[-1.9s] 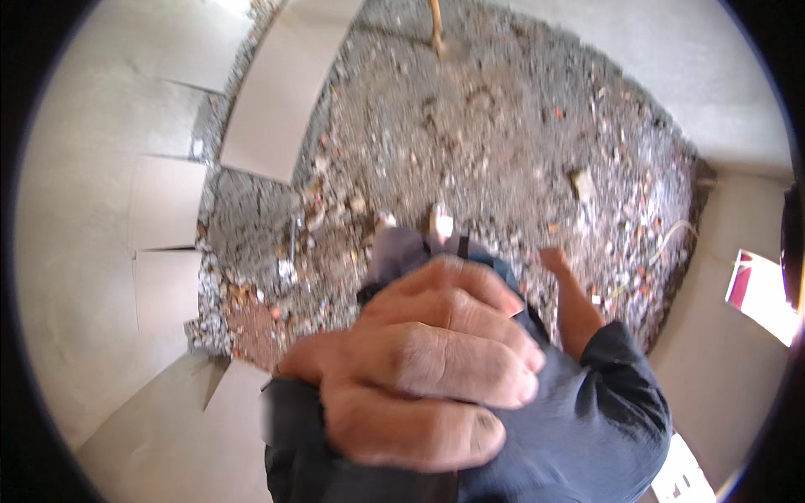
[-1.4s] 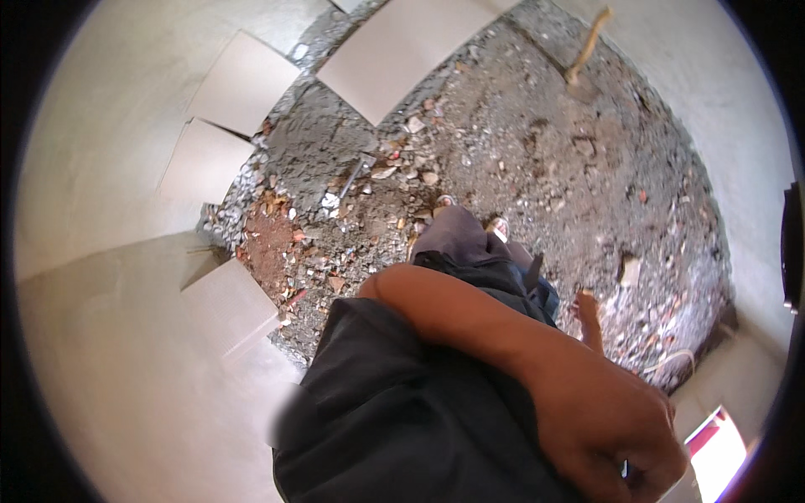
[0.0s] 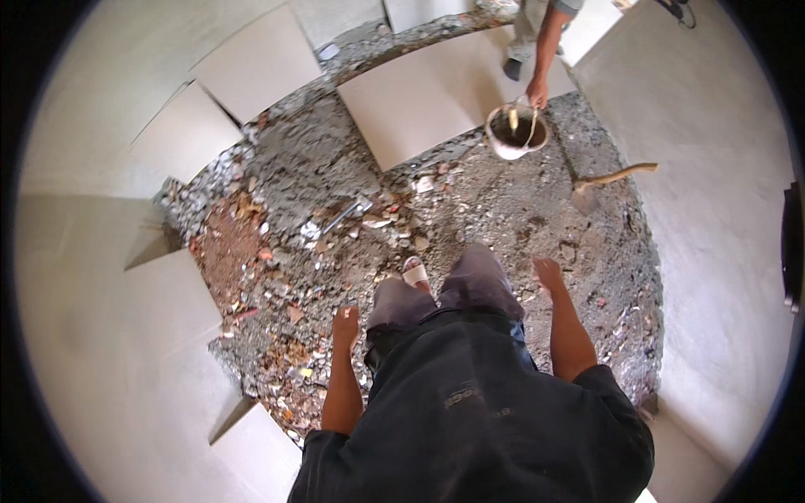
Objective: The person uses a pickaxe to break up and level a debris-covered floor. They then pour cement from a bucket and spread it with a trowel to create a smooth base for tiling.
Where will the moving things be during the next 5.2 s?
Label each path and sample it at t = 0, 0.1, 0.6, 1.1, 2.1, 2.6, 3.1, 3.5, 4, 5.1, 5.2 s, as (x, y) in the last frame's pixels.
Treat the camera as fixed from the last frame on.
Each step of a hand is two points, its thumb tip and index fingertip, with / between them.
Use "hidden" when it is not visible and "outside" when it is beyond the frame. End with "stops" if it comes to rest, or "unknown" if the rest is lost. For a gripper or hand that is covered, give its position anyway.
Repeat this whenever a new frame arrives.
mortar bucket with orange rim and yellow handle: (516, 131) (516, 131) (516, 131) (524, 157) (422, 160) (313, 171) stops
left hand: (352, 310)/(353, 312) (352, 305)/(353, 306) (374, 375)/(372, 382) (385, 370)/(381, 383) (350, 388)/(353, 395) (383, 421)/(382, 419) (316, 365)/(315, 364) (231, 304)/(234, 305) (174, 253)/(180, 257) (188, 215)/(191, 206) (186, 214)/(188, 205)
right hand: (535, 259)/(535, 266) (530, 241)/(533, 246) (536, 168)/(548, 166) (561, 155)/(574, 163) (440, 135)/(446, 145) (316, 158)/(325, 163) (350, 169)/(354, 167) (268, 158)/(274, 157) (272, 144)/(272, 139) (238, 211)/(245, 212) (243, 199)/(252, 200)

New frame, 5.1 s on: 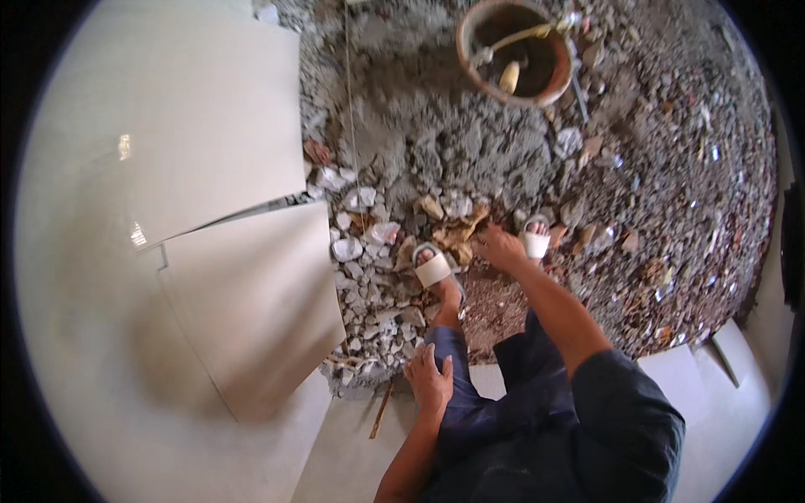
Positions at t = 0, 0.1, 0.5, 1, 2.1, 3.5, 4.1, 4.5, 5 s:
mortar bucket with orange rim and yellow handle: (514, 53) (514, 53) (514, 53) (514, 53) (515, 54) (514, 53) (514, 54) (491, 57) (499, 56)
small tan stone: (431, 207) (431, 207) (421, 205) (452, 226) hidden hidden hidden hidden hidden
left hand: (450, 360)/(432, 347) (443, 364)/(427, 352) (435, 368)/(421, 358) (445, 367)/(434, 360) (438, 331)/(425, 325) (537, 130)/(533, 121) (548, 94)/(546, 89) (489, 51)/(480, 49) (454, 37)/(446, 36)
right hand: (481, 250)/(485, 239) (455, 236)/(462, 221) (432, 212)/(432, 201) (451, 236)/(463, 216) (526, 111)/(541, 109) (600, 135)/(587, 130) (604, 70)/(571, 69) (502, 12)/(495, 22) (540, 62)/(530, 62)

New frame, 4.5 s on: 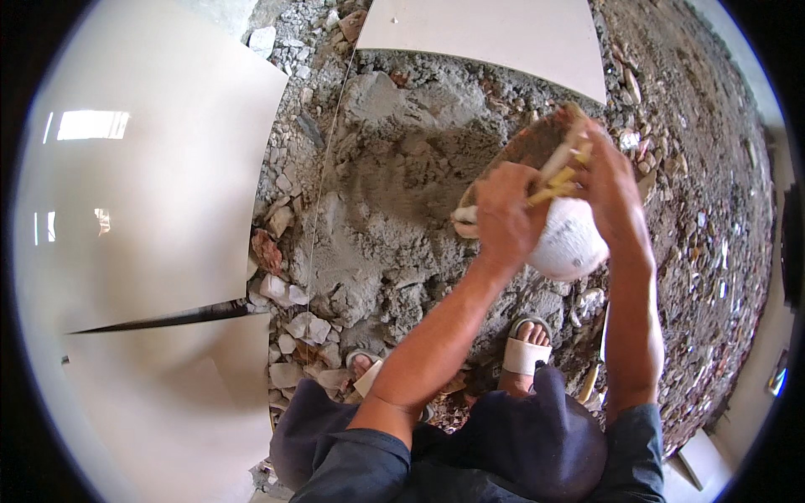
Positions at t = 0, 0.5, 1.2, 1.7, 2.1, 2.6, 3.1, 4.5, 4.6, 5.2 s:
mortar bucket with orange rim and yellow handle: (543, 195) (543, 181) (455, 153) (574, 226) (589, 238) (682, 289) (706, 182) (722, 161) stops
steel trowel with wooden handle: (600, 352) (600, 352) (600, 352) (600, 352) (600, 352) (600, 352) (600, 352) (613, 336) stops
metal-handled hammer: (617, 252) (617, 252) (617, 252) (617, 252) (617, 252) (617, 252) (617, 252) (617, 252) (617, 252) (608, 222)
left hand: (554, 194)/(542, 188) (503, 150)/(491, 145) (358, 210)/(380, 220) (512, 253)/(503, 268) (506, 259)/(496, 254) (610, 325)/(627, 307) (610, 289)/(649, 257) (407, 417)/(405, 364) (407, 412)/(406, 360) (420, 356)/(415, 308)
right hand: (600, 133)/(572, 141) (592, 202)/(573, 193) (495, 91)/(524, 58) (611, 173)/(625, 154) (639, 198)/(646, 185) (686, 304)/(662, 283) (697, 226)/(692, 224) (595, 350)/(611, 348) (602, 331)/(618, 327) (590, 259)/(591, 266)

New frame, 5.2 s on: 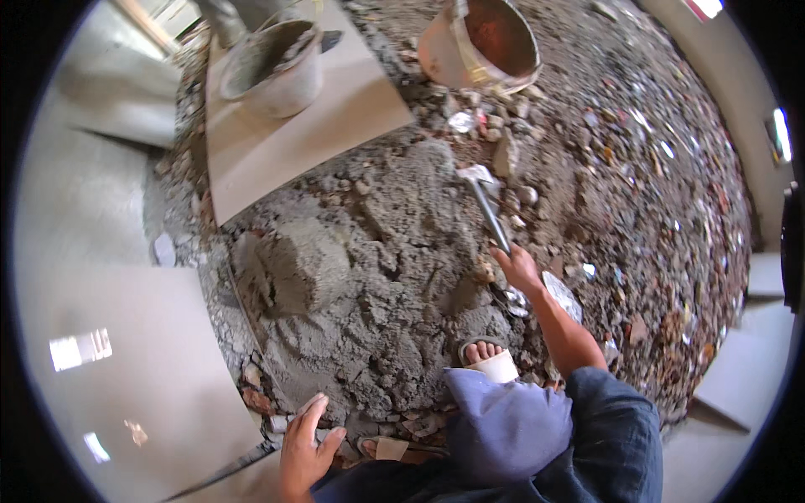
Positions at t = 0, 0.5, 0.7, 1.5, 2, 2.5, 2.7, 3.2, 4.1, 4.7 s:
steel trowel with wooden handle: (563, 299) (563, 299) (563, 299) hidden hidden hidden hidden (560, 308) (567, 299) (511, 281)
metal-handled hammer: (488, 211) (487, 231) (489, 226) (258, 181) (201, 204) (192, 234) stops
left hand: (343, 432)/(324, 402) (357, 436)/(333, 401) (363, 471)/(338, 436) (277, 485)/(247, 455) (245, 439)/(233, 419) (255, 424)/(242, 404) (258, 437)/(241, 411) outside (345, 486)/(335, 459) (376, 477)/(355, 446)
right hand: (495, 253)/(505, 255) (503, 270)/(516, 273) (508, 262)/(519, 266) (300, 193)/(327, 171) (214, 214)/(230, 201) (204, 236)/(207, 231) (354, 185)/(356, 179) (553, 346)/(565, 344) (576, 351)/(585, 344) (535, 333)/(544, 318)

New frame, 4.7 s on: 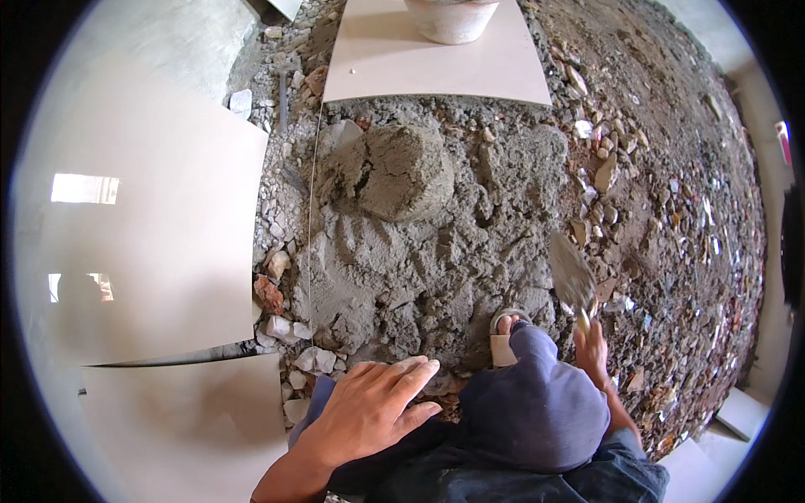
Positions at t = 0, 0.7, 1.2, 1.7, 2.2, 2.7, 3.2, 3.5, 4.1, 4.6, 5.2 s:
steel trowel with wooden handle: (574, 279) (475, 140) (470, 167) (401, 190) (362, 154) (444, 125) (508, 164) (400, 211) (399, 236) (445, 274) (433, 286)
left hand: (437, 412)/(433, 366) (399, 426)/(389, 382) (389, 436)/(384, 393) (388, 466)/(379, 421) (379, 486)/(380, 441) (396, 471)/(400, 421) outside/(402, 476) (405, 502)/(401, 466) (414, 500)/(420, 469) (430, 470)/(430, 429) (440, 438)/(456, 410)
right hand: (577, 334)/(587, 324) (502, 183)/(518, 185) (479, 218)/(494, 209) (454, 203)/(470, 189) (401, 162)/(415, 161) (472, 142)/(485, 136) (536, 186)/(541, 184) (436, 247)/(433, 236) (443, 264)/(450, 265) (489, 303)/(491, 295) (424, 106)/(439, 102)

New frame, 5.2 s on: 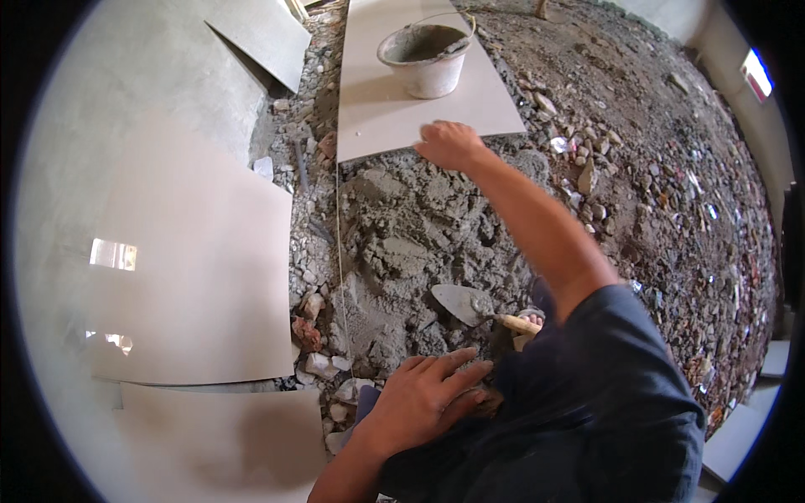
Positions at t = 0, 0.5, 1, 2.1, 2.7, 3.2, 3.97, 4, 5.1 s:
left hand: (474, 397)/(483, 366) (441, 378)/(440, 361) (440, 332)/(432, 331) (362, 328)/(354, 325) (378, 317)/(368, 312) stops
right hand: (421, 152)/(431, 147) (422, 208)/(425, 208) (432, 198)/(434, 201) (435, 203)/(444, 208) (451, 198)/(459, 203) (445, 199)/(454, 206) (452, 201)/(459, 204) stops

